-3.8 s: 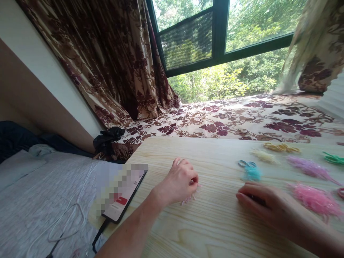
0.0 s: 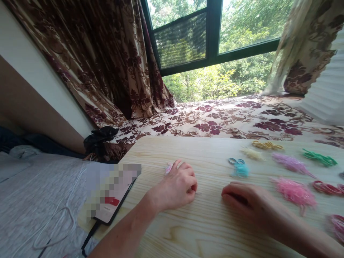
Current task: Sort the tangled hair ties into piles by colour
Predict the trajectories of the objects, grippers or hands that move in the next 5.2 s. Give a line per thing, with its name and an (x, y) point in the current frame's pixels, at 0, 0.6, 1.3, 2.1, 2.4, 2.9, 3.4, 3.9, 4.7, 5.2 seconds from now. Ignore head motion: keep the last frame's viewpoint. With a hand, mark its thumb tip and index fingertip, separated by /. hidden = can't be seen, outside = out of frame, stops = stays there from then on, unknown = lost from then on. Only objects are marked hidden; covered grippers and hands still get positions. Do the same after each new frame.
small pinkish-lilac hair tie: hidden (211, 189) (218, 192) (326, 157) (317, 163) hidden hidden hidden hidden hidden
left hand: (191, 187)/(192, 194) (208, 189)/(210, 193) (210, 192)/(212, 197) (193, 172)/(196, 177) (191, 171)/(195, 175) (189, 168)/(192, 172) (170, 159)/(173, 162) (172, 161)/(167, 168) (177, 166)/(178, 168) (175, 165)/(177, 169)
right hand: (225, 193)/(227, 205) (222, 190)/(214, 185) (221, 191)/(217, 198) (316, 156)/(308, 157) (310, 162)/(304, 162) (314, 162)/(304, 166) (234, 181)/(226, 177) (221, 191)/(217, 190) (221, 190)/(218, 194) (222, 190)/(219, 195)

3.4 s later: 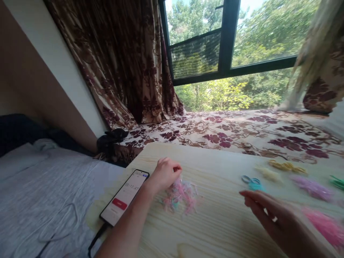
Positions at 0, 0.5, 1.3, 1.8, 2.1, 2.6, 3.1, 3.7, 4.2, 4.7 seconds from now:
small pink hair tie: hidden hidden hidden hidden (193, 178) (218, 207) (219, 209) (257, 206) (336, 219) hidden
left hand: (179, 169)/(182, 173) (181, 172)/(175, 179) (186, 177)/(187, 180) (184, 176)/(185, 181) (192, 175)/(193, 179) (218, 202)/(221, 209) (218, 202)/(222, 211) (208, 187)/(213, 191) (196, 172)/(198, 175) (183, 170)/(186, 174)
right hand: (249, 203)/(239, 197) (234, 213)/(228, 211) (234, 211)/(230, 215) (235, 211)/(231, 217) (234, 210)/(229, 216) (235, 209)/(227, 209) (233, 211)/(226, 209) (258, 206)/(259, 215) (330, 214)/(335, 228) unknown

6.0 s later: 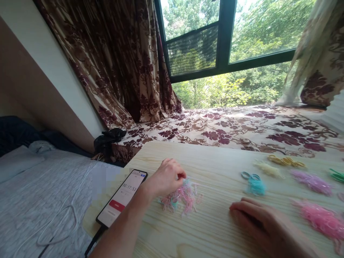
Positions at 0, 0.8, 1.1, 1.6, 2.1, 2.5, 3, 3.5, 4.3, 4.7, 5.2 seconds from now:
small light blue hair tie: hidden hidden hidden hidden (216, 188) (232, 198) (237, 200) (235, 199) (261, 184) hidden hidden
left hand: (181, 178)/(185, 181) (178, 181)/(183, 185) (179, 178)/(182, 184) (179, 179)/(181, 185) (211, 186)/(216, 190) (228, 195)/(229, 196) (229, 200)/(231, 198) (228, 196)/(232, 202) (214, 178)/(217, 181) (189, 163)/(192, 166) (181, 171)/(185, 174)
right hand: (232, 209)/(230, 219) (232, 210)/(231, 220) (232, 210)/(232, 220) (233, 210)/(232, 221) (236, 203)/(231, 210) (237, 201)/(231, 205) (239, 200)/(238, 208) (243, 199)/(239, 200) (265, 183)/(262, 186) (262, 188)/(254, 185) (236, 205)/(231, 207)

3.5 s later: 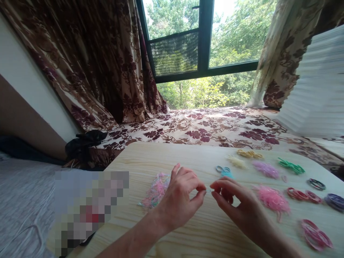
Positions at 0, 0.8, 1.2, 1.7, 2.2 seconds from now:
small light blue hair tie: (208, 190) (230, 175) hidden hidden hidden
left hand: (202, 189)/(205, 193) (191, 174)/(194, 176) (170, 162)/(172, 164) (163, 170)/(166, 173) (164, 172)/(167, 176)
right hand: (214, 190)/(211, 191) (232, 174)/(231, 177) (229, 178)/(225, 176) (210, 196)/(207, 198) (210, 196)/(207, 200)

